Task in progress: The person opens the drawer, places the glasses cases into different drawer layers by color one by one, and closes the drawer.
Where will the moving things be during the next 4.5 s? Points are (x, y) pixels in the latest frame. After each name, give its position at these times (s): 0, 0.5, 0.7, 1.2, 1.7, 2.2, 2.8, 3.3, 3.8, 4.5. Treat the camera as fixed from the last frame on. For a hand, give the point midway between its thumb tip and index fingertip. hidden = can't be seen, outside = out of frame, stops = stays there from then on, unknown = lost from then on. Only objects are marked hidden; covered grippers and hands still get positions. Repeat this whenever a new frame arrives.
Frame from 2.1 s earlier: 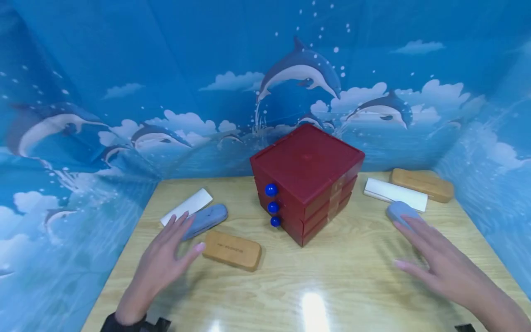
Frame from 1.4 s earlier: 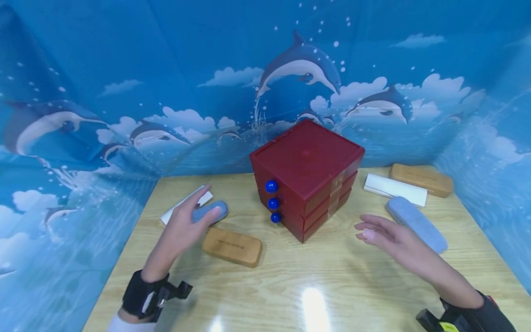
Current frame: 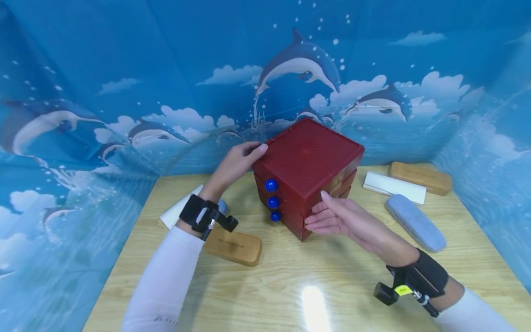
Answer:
red drawer with blue knob: (276, 184) (276, 184) (276, 185) (278, 186) (284, 188) (289, 189) (293, 190) (297, 190) stops
left hand: (263, 146) (264, 157) (264, 156) (264, 159) (262, 164) (263, 169) (260, 174) (259, 177) stops
right hand: (315, 204) (312, 198) (311, 198) (318, 198) (321, 195) (324, 189) (326, 185) (328, 177) (326, 172) (326, 171)

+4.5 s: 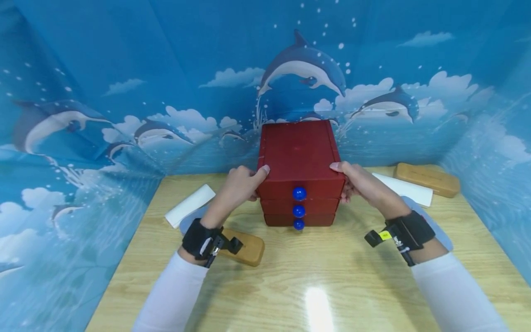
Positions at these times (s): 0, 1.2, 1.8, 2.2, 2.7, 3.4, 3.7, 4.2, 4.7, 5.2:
red drawer with blue knob: (300, 189) (299, 189) (299, 189) (299, 190) (299, 189) (300, 193) (302, 196) (302, 203) (305, 209) (306, 214)
left hand: (260, 180) (259, 180) (257, 173) (268, 195) (308, 199) (307, 206) (308, 214) (310, 228) (315, 246) (318, 257)
right hand: (329, 173) (330, 152) (331, 153) (332, 153) (333, 153) (332, 156) (330, 158) (327, 159) stops

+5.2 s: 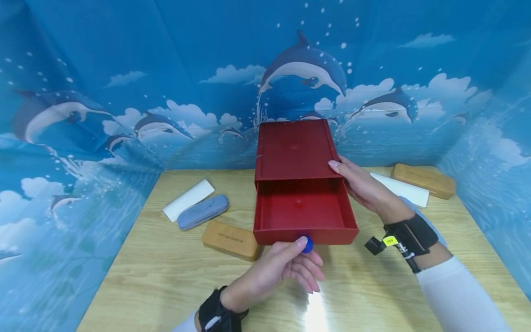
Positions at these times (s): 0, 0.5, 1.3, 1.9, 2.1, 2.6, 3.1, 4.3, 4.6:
left hand: (315, 253) (316, 264) (318, 276) (317, 278) (315, 278) (296, 286) (262, 272) (243, 242) (242, 242)

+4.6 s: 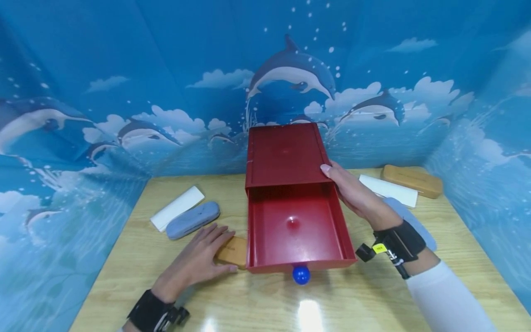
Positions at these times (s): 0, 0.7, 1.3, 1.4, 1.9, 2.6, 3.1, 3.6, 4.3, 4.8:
tan wood-grain glasses case: (223, 249) (223, 248) (223, 249) (223, 249) (222, 249) (221, 251) (218, 246) (213, 238) (212, 225) (221, 216)
left hand: (234, 249) (235, 250) (236, 251) (236, 251) (235, 251) (230, 250) (226, 246) (221, 234) (217, 218) (228, 207)

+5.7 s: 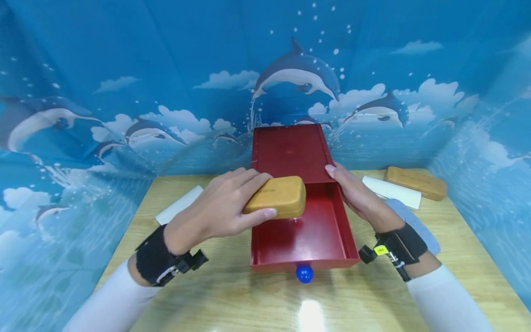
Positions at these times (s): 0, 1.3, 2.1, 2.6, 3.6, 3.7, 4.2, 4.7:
tan wood-grain glasses case: (265, 198) (301, 207) (301, 208) (297, 205) stops
left hand: (272, 197) (310, 207) (310, 210) (305, 207) (304, 207) (306, 206) (324, 206) (292, 147)

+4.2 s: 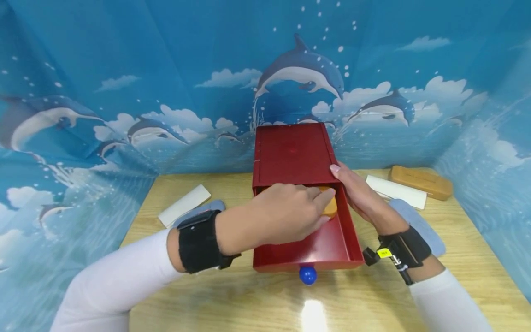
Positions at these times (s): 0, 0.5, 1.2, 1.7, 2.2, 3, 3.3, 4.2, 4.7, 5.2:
left hand: (328, 207) (295, 147) (269, 151) (271, 160) stops
right hand: (326, 162) (327, 162) (328, 162) (326, 162) (327, 162) (336, 162) (348, 170) (411, 172) (424, 179) unknown

